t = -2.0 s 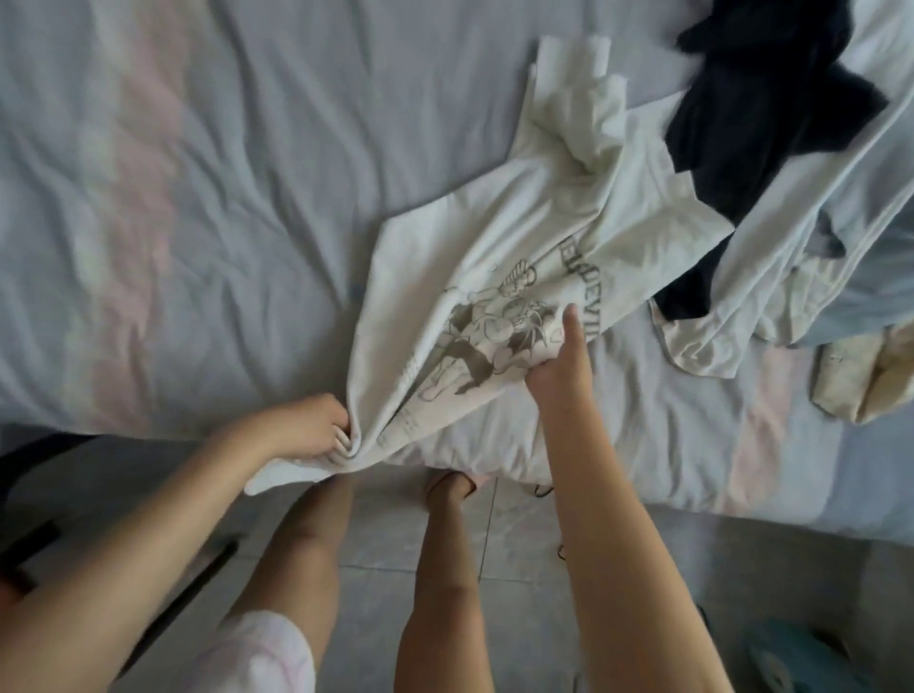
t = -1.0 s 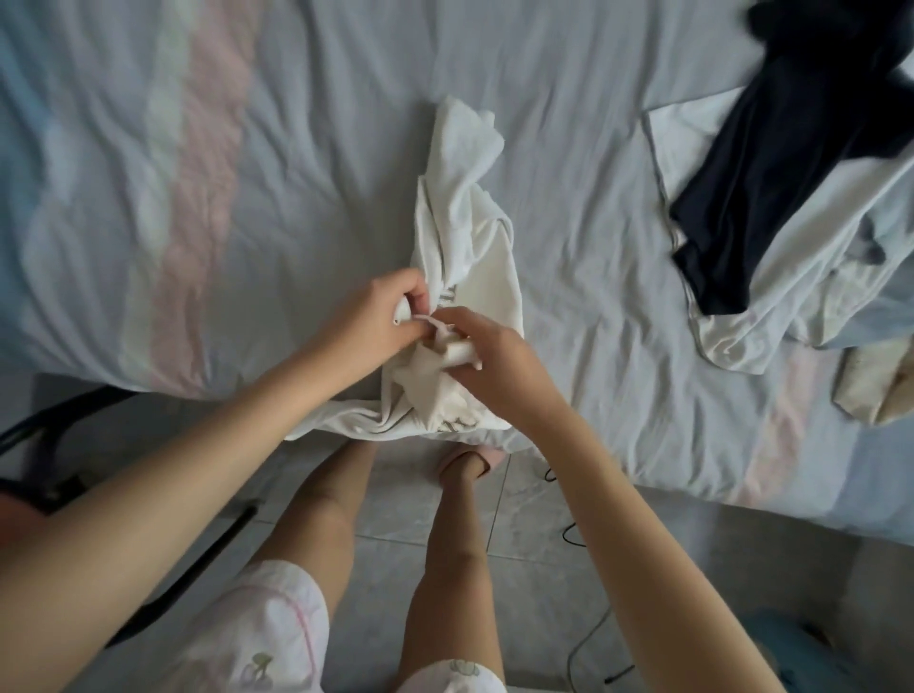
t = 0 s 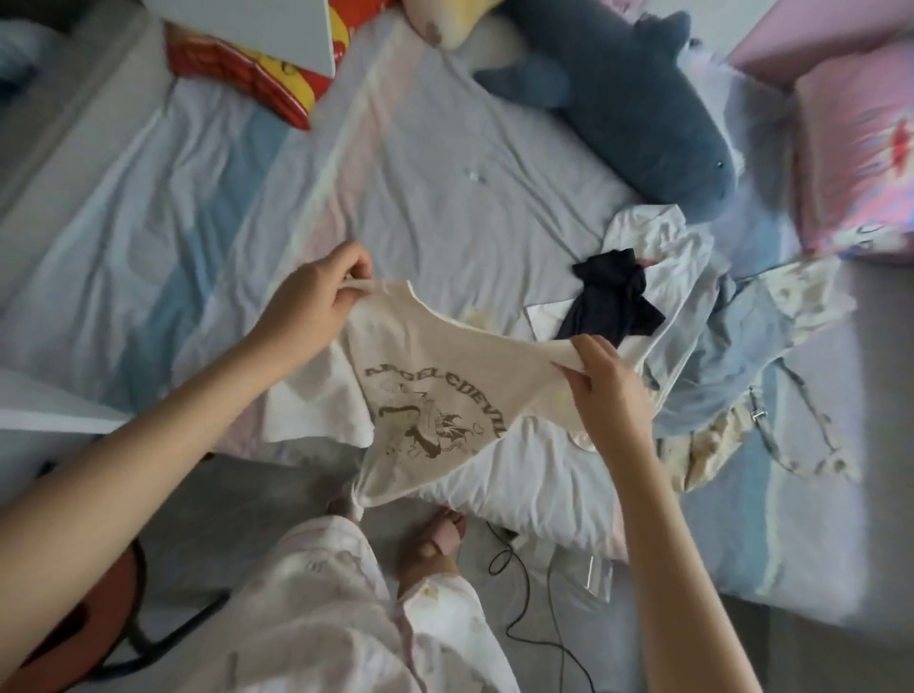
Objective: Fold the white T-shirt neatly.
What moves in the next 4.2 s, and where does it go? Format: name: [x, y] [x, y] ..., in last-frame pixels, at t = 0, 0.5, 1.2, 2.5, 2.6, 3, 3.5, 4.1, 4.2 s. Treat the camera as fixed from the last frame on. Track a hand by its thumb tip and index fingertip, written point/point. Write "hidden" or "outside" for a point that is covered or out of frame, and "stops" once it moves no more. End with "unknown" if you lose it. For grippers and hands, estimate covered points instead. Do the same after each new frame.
white printed T-shirt: [436, 397] [417, 293] [487, 237] [497, 331] [534, 246] [609, 7] [453, 262] [419, 340] [420, 339]
left hand: [360, 285]/[362, 278] [322, 78]/[354, 70] [324, 12]/[334, 11] [394, 65]/[396, 66] outside outside [309, 312]/[327, 309] [327, 425]/[324, 413] [373, 406]/[371, 381]
right hand: [570, 361]/[569, 354] [576, 274]/[597, 307] [811, 65]/[790, 113] [802, 250]/[774, 228] [905, 152]/[889, 99] outside/[905, 48] [549, 389]/[537, 374] [464, 445]/[465, 444] [442, 421]/[442, 400]

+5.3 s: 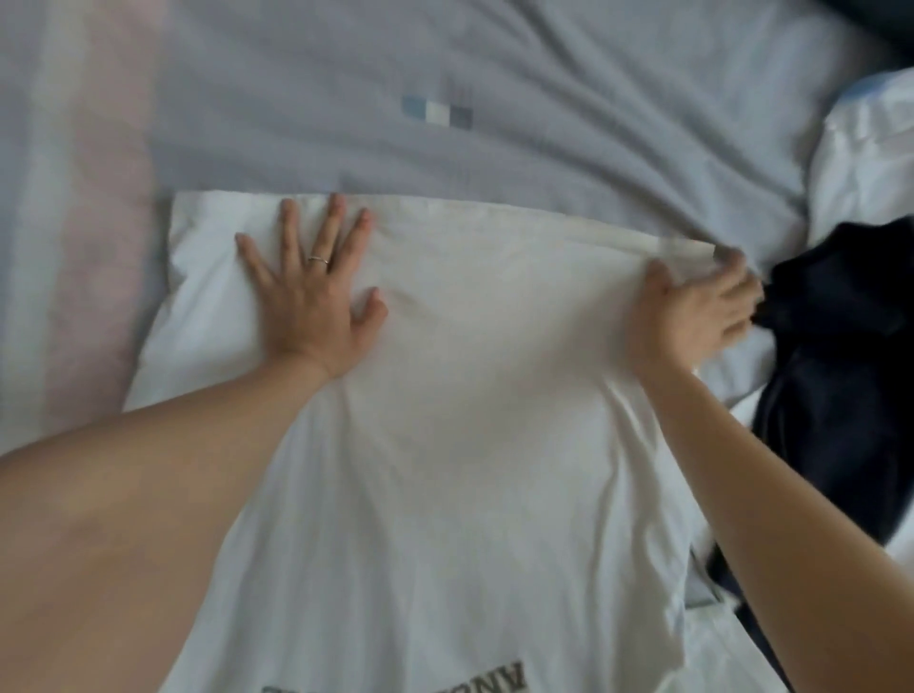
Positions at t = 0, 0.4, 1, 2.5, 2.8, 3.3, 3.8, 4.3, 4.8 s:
white printed T-shirt: [457, 500] [444, 501] [441, 493] [400, 459] [394, 439] [416, 459] [424, 465] [428, 487] [428, 487]
left hand: [376, 295]/[360, 215] [372, 294]/[360, 217] [368, 295]/[360, 217] [179, 240]/[157, 219] [138, 201]/[112, 175] [151, 187]/[151, 197] [141, 187]/[142, 181] [304, 249]/[307, 175] [312, 375]/[317, 303]
right hand: [662, 264]/[727, 253] [724, 227]/[730, 242] [521, 402]/[490, 352] [418, 232]/[442, 171] [418, 230]/[441, 170] [417, 229]/[440, 169] [417, 227]/[445, 168] [418, 229]/[444, 168] [386, 428]/[339, 371]

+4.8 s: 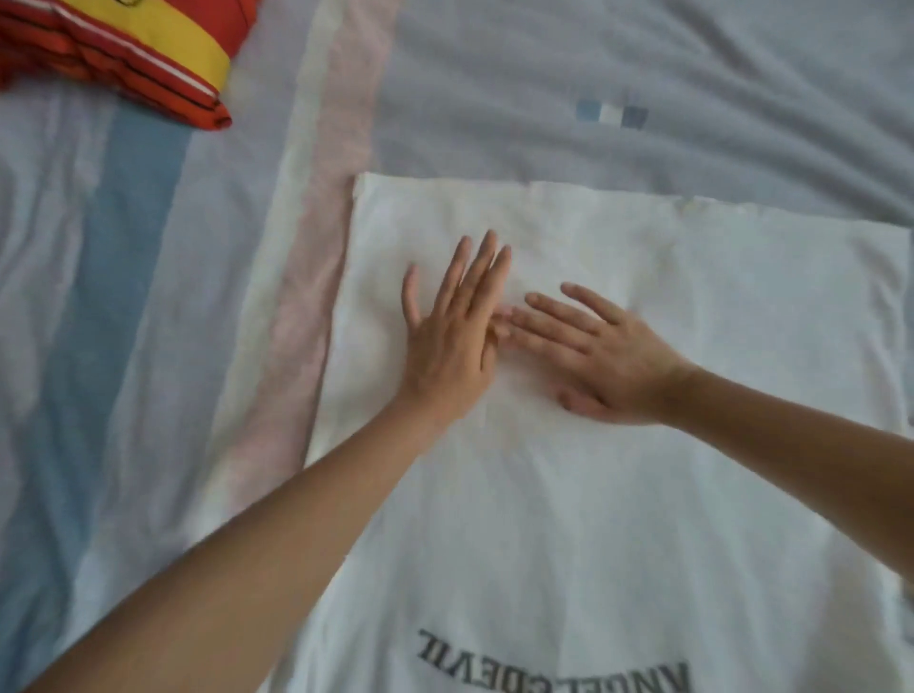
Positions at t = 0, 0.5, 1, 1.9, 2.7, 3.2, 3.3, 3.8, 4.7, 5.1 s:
white printed T-shirt: [593, 479] [593, 479] [593, 479] [558, 543] [549, 583] [556, 597] [558, 605] [578, 611] [586, 639] [586, 639]
left hand: [498, 342]/[511, 276] [577, 255]/[562, 192] [509, 637]/[513, 564] outside outside outside outside outside outside/[627, 692] outside/[639, 662]
right hand: [560, 401]/[519, 343] [742, 240]/[759, 191] [907, 562]/outside outside outside [788, 692]/[767, 630] outside/[803, 647] [766, 649]/[746, 646] outside/[684, 634] [690, 672]/[664, 588]

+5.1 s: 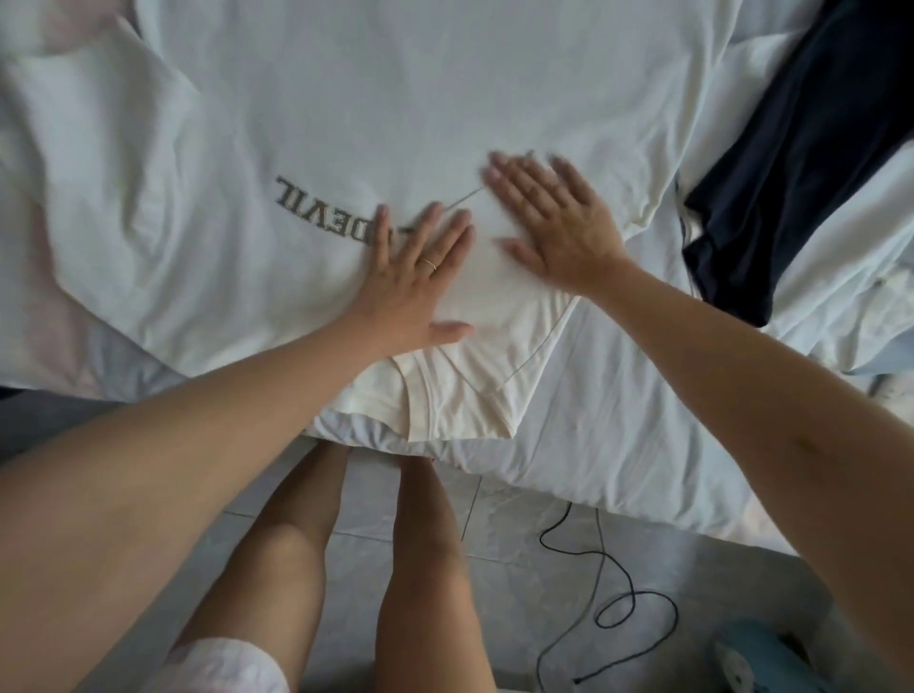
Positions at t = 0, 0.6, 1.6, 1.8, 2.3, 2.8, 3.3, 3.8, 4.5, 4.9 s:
white printed T-shirt: [407, 143] [407, 143] [397, 81] [354, 58] [382, 89] [415, 105] [419, 90] [417, 119] [398, 142] [424, 153]
left hand: [471, 321]/[463, 228] [426, 346]/[441, 275] [80, 147]/outside [60, 180]/[72, 194] [293, 324]/[295, 271] [264, 127]/[256, 68] [251, 65]/[243, 54] [277, 236]/[289, 168] [171, 363]/[173, 353] [192, 370]/[255, 317]
right hand: [501, 235]/[496, 175] [501, 339]/[543, 288] [303, 241]/[292, 171] [290, 245]/[280, 170] [404, 207]/[356, 214] [357, 262]/[364, 245] [409, 238]/[394, 209] [321, 274]/[322, 214] [420, 451]/[430, 370] [487, 417]/[457, 361]

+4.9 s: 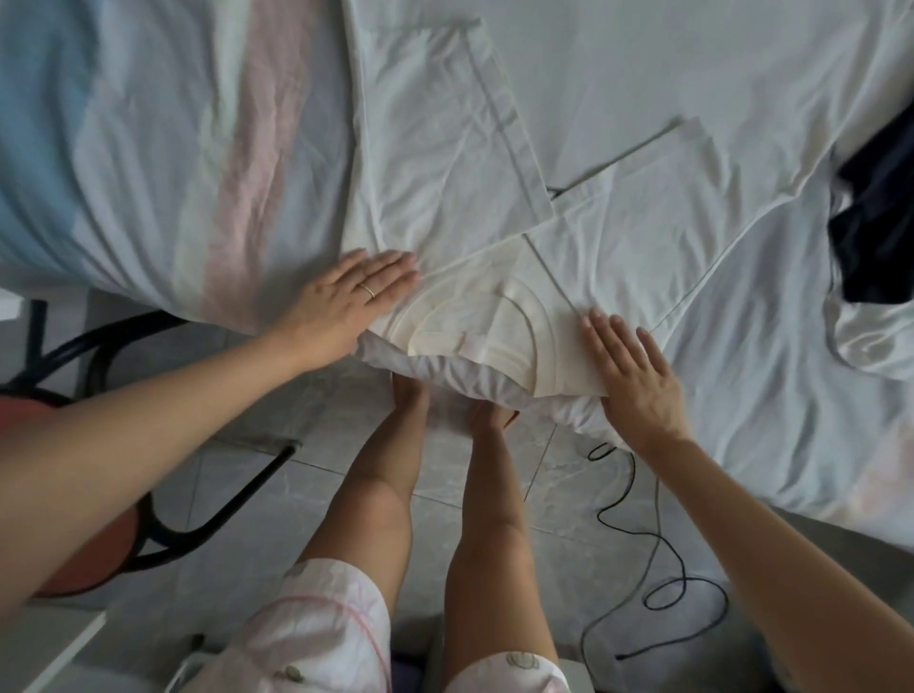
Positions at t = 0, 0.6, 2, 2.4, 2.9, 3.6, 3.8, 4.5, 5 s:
white printed T-shirt: [586, 114] [591, 146] [573, 159] [575, 155] [582, 140] [582, 140] [582, 140] [570, 147] [441, 97]
left hand: [342, 313]/[408, 266] [368, 355]/[384, 371] outside outside [534, 56]/outside [433, 199]/[424, 128] [450, 216]/[432, 152] [355, 245]/[324, 234] [319, 261]/[328, 246]
right hand: [613, 377]/[590, 320] [663, 415]/[648, 440] [779, 43]/[776, 34] [666, 4]/outside [589, 92]/[596, 20] [734, 234]/[776, 192] [720, 276]/[775, 243] [701, 289]/[703, 292] [365, 237]/[344, 183]

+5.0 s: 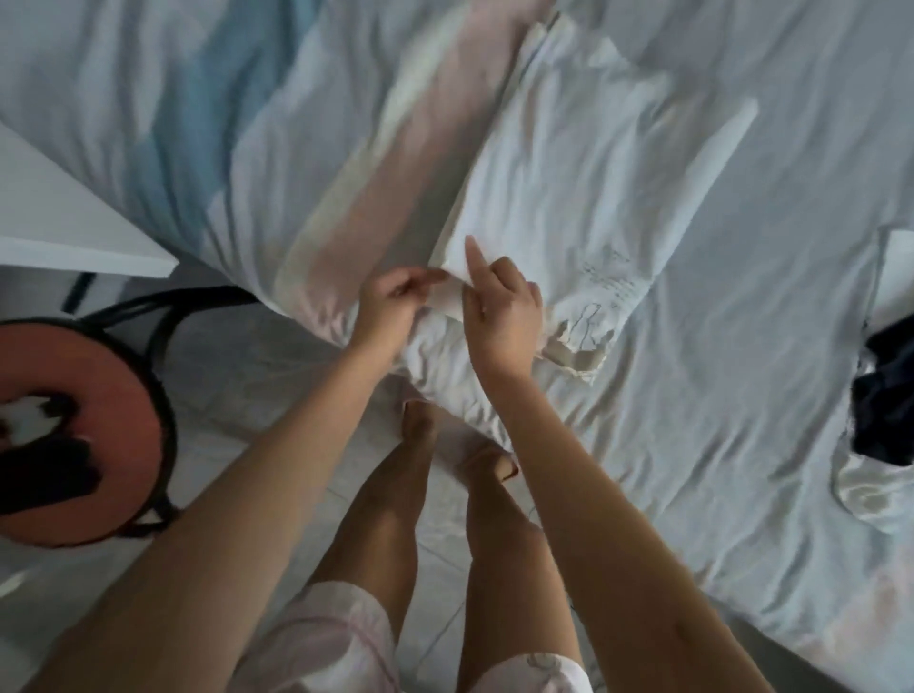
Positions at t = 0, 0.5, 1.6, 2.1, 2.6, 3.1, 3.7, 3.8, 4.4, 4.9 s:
white printed T-shirt: [586, 200] [578, 196] outside [537, 50] [537, 52] [417, 161] stops
left hand: [422, 294]/[437, 285] [433, 274]/[419, 291] outside [377, 124]/[363, 113] [374, 115]/[366, 122] [243, 201]/[233, 200] [372, 243]/[329, 190] [369, 242]/[330, 190] [363, 242]/[327, 187] [453, 350]/[407, 316]
right hand: [480, 289]/[475, 240] [521, 332]/[534, 276] outside [554, 237]/[557, 231] [557, 225]/[561, 231] [391, 324]/[413, 342] [445, 87]/[460, 22] [396, 151]/[367, 93] [431, 140]/[401, 90] [604, 282]/[620, 236]

